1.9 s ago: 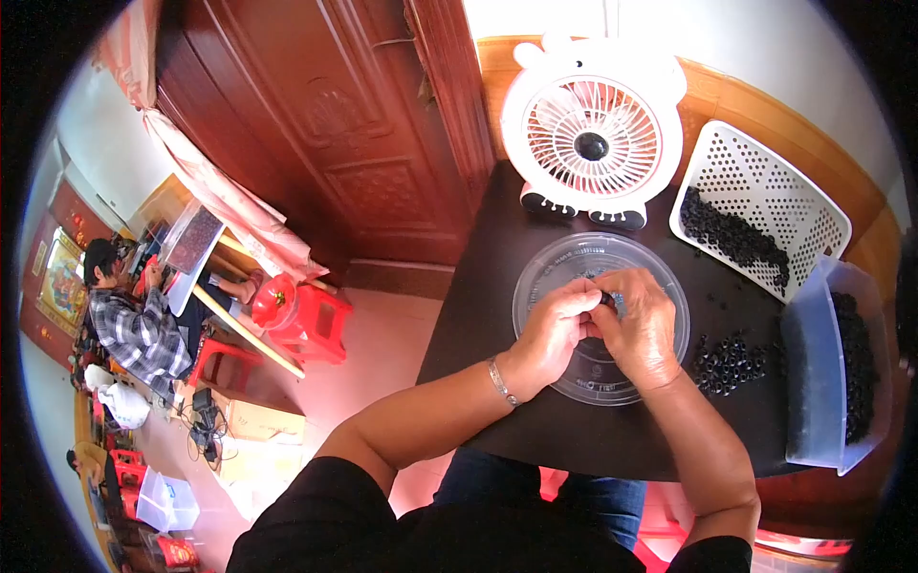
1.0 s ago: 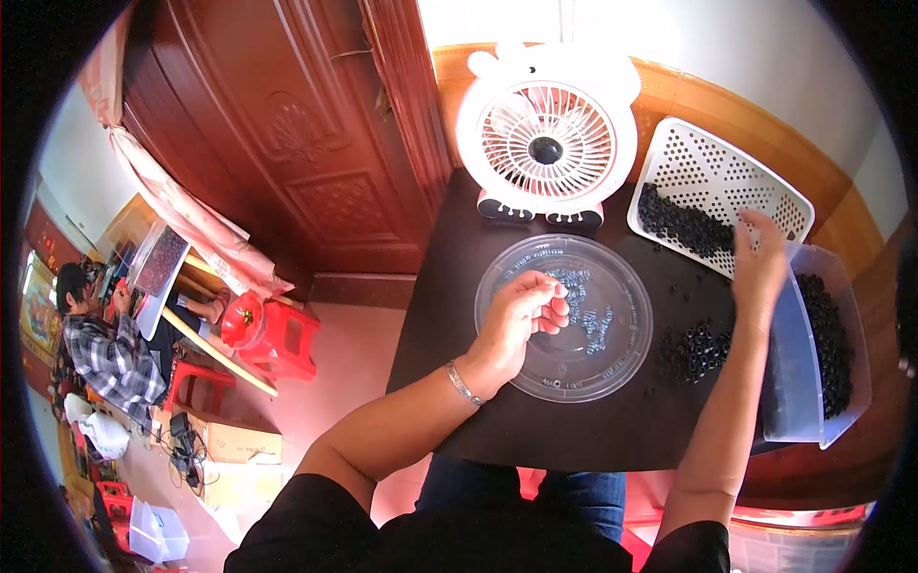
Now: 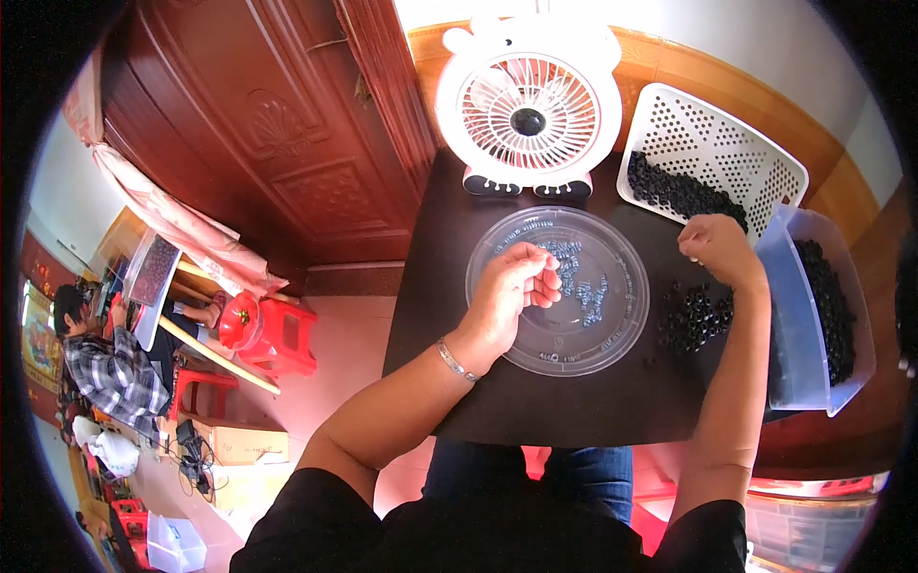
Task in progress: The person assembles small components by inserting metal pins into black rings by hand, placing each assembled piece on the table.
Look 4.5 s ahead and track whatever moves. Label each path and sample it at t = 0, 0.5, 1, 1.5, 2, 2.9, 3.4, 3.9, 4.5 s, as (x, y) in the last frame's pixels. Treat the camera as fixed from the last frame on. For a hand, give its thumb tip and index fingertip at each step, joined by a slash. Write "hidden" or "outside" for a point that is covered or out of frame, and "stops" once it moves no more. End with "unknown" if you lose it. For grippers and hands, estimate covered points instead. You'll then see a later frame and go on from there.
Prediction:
small black plastic ring: hidden hidden (677, 336) (661, 295) (565, 265) stops
left hand: (537, 255)/(548, 267) (539, 256)/(550, 267) (539, 256)/(550, 266) (537, 250)/(549, 260) (554, 262)/(558, 272) (549, 262)/(564, 266) (557, 268)/(566, 272) stops
right hand: (686, 253)/(686, 247) (669, 348)/(665, 333) (662, 338)/(665, 328) (657, 300)/(659, 286) (569, 280)/(569, 251) (559, 287)/(570, 260) (568, 280)/(575, 256) stops

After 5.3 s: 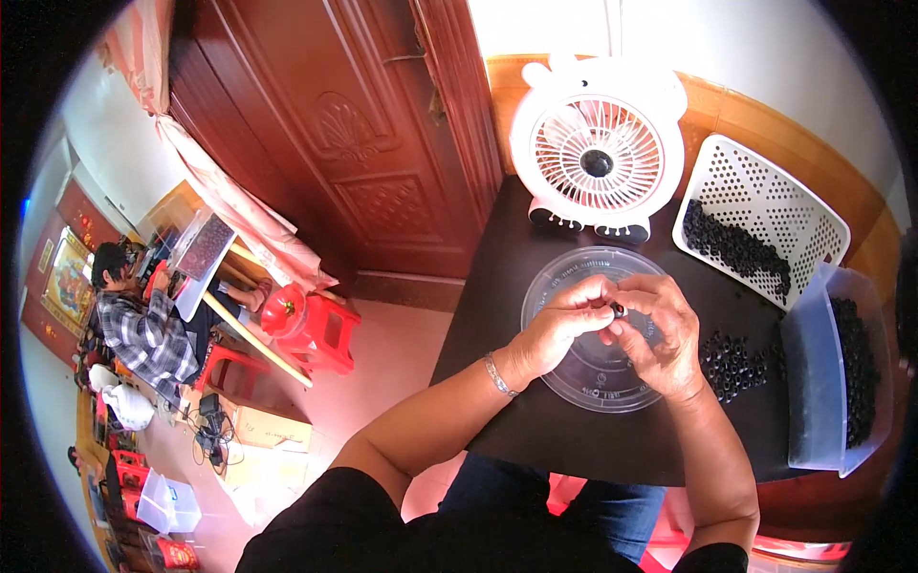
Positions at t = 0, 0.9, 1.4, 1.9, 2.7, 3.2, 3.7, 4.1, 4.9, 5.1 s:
small black plastic ring: (617, 309) (590, 272) (582, 268) (583, 267) (617, 317) stops
tiny black plastic insert: hidden hidden hidden hidden hidden hidden hidden hidden (683, 276) (651, 288)
left hand: (609, 310)/(620, 306) (578, 269)/(591, 274) (570, 265)/(583, 274) (572, 264)/(583, 272) (608, 313)/(619, 317) stops
right hand: (615, 327)/(625, 298) (640, 363)/(643, 353) (627, 341)/(624, 330) (607, 390)/(604, 379) (631, 315)/(633, 303) (631, 319)/(633, 308) (612, 327)/(621, 305) (733, 259)/(735, 258) (691, 272)/(686, 278) (658, 279)/(653, 284)

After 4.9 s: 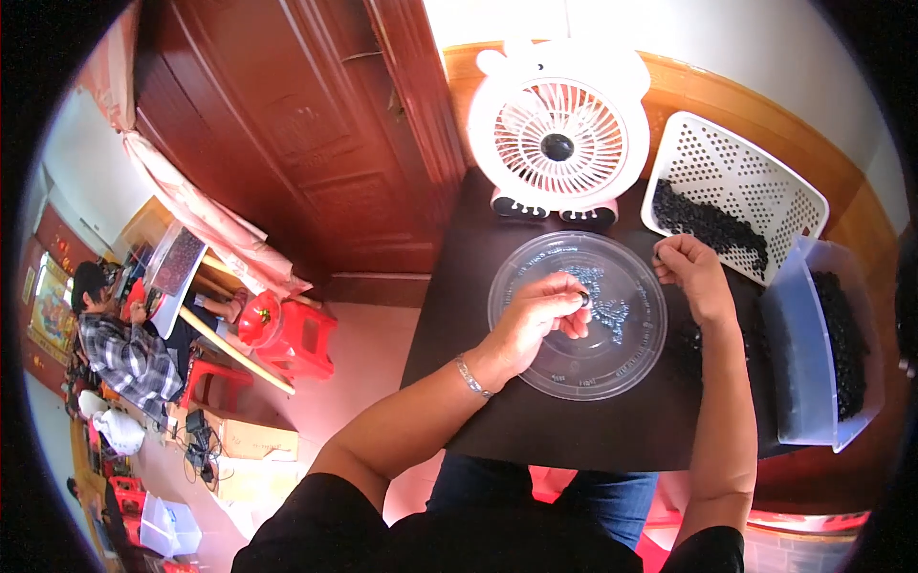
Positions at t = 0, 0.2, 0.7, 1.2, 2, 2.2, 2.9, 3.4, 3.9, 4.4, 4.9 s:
tiny black plastic insert: (656, 256) (621, 270) (592, 293) (593, 295) (598, 296) (597, 294) hidden hidden hidden hidden hidden
right hand: (663, 251)/(659, 258) (628, 261)/(624, 266) (595, 301)/(589, 294) (597, 298)/(596, 290) (602, 282)/(603, 295) (601, 283)/(604, 296) (590, 286)/(597, 298) (588, 285)/(595, 295) (579, 305)/(587, 279) (580, 310)/(595, 285) (582, 313)/(594, 298)

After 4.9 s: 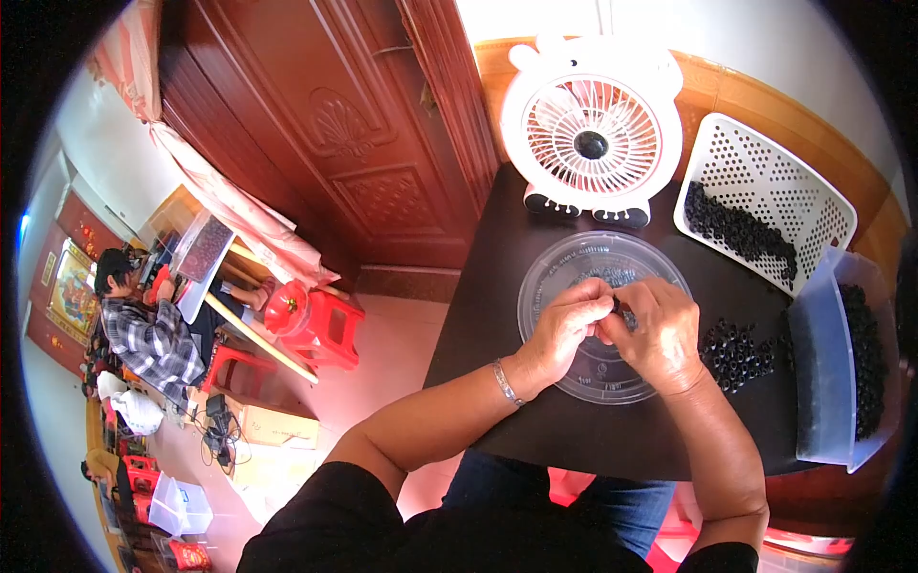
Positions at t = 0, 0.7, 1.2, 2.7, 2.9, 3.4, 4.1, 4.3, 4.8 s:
small black plastic ring: (615, 304) (650, 272) hidden hidden hidden hidden hidden hidden hidden
small black plastic ring: hidden hidden hidden (616, 299) (617, 297) (611, 291) (603, 278) (581, 258) (598, 278)
left hand: (603, 297)/(614, 304) (603, 293)/(612, 299) (606, 295)/(613, 303) (607, 292)/(616, 297) (606, 291)/(620, 297) (602, 285)/(613, 292) (591, 273)/(603, 282) (569, 257)/(581, 262) (588, 274)/(599, 279)
right hand: (611, 316)/(624, 301) (646, 282)/(663, 272) (800, 252)/(806, 245) (616, 313)/(616, 278) (618, 313)/(622, 288) (615, 312)/(625, 284) (632, 300)/(631, 282) (632, 317)/(629, 309) (635, 288)/(631, 287)

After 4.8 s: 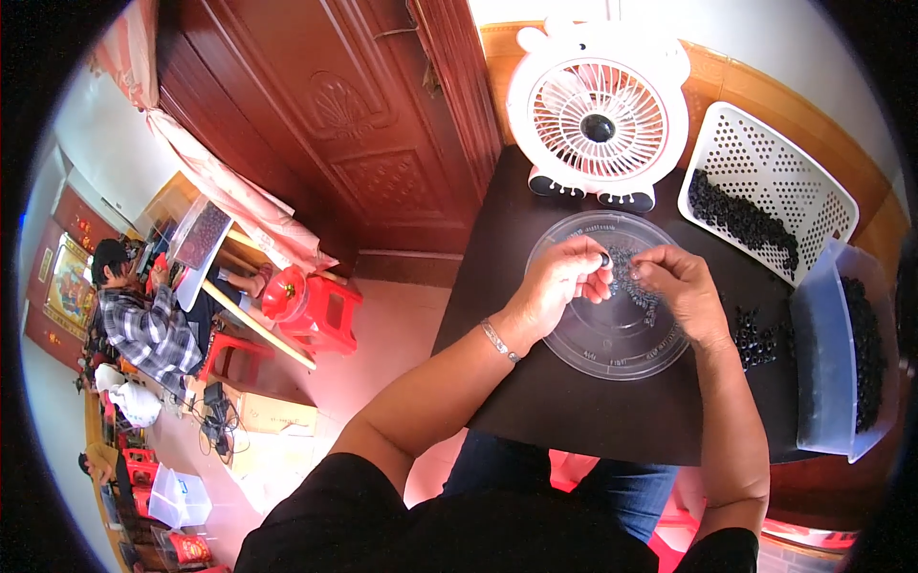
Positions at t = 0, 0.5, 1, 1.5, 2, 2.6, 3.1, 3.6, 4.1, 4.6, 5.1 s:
small black plastic ring: (604, 259) (621, 279) (620, 278) (620, 281) (625, 295) (624, 291) (628, 295) (624, 283) (621, 278) (622, 281) (620, 294)
left hand: (593, 255)/(605, 261) (613, 272)/(623, 277) (614, 276)/(621, 281) (611, 276)/(622, 281) (623, 292)/(623, 299) (620, 288)/(621, 293) (627, 298)/(624, 298) (618, 277)/(620, 286) (614, 271)/(617, 279) (619, 278)/(621, 288) (616, 286)/(623, 294)
right hand: (640, 270)/(635, 270) (633, 270)/(627, 267) (639, 263)/(634, 266) (633, 267)/(630, 274) (632, 271)/(631, 300) (639, 265)/(638, 288) (633, 271)/(630, 296) (640, 265)/(637, 276) (638, 272)/(636, 270) (634, 273)/(635, 280) (631, 282)/(636, 286)

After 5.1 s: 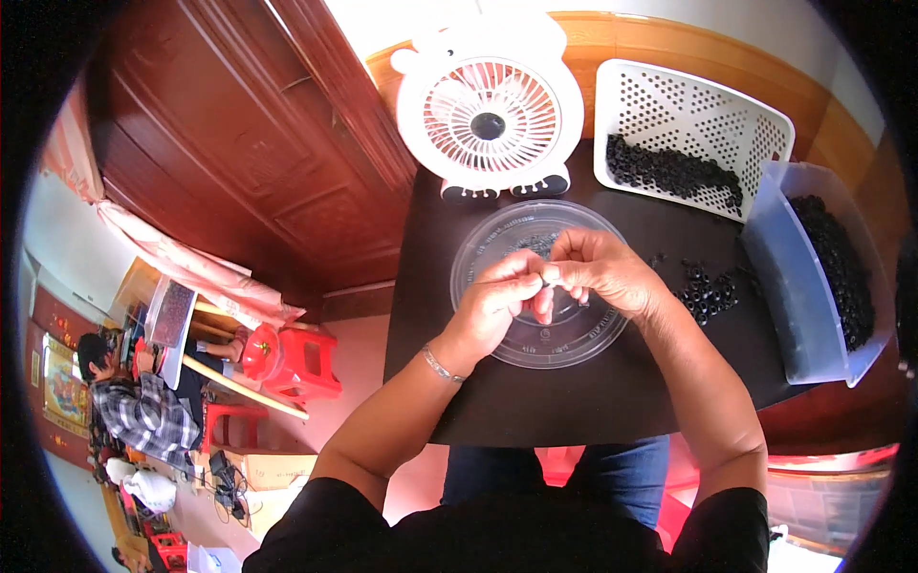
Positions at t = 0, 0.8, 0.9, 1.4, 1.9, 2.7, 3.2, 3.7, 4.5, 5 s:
small black plastic ring: (544, 281) (528, 254) (528, 254) (532, 259) (527, 259) (534, 265) (542, 269) stops
tiny black plastic insert: hidden hidden hidden (568, 231) (540, 255) (546, 250) (545, 262) hidden hidden hidden
left hand: (536, 274)/(548, 280) (518, 252)/(528, 258) (519, 251)/(529, 256) (521, 255)/(533, 261) (511, 254)/(526, 263) (524, 260)/(537, 265) (533, 266)/(541, 270) (540, 270)/(542, 275) (528, 262)/(536, 264) (526, 265)/(538, 266)
right hand: (551, 267)/(561, 268) (672, 252)/(673, 242) (670, 252)/(672, 246) (576, 236)/(578, 235) (545, 256)/(535, 255) (554, 248)/(545, 245) (547, 254)/(551, 261) (547, 261)/(553, 265) (538, 279)/(546, 254) (540, 279)/(549, 266)

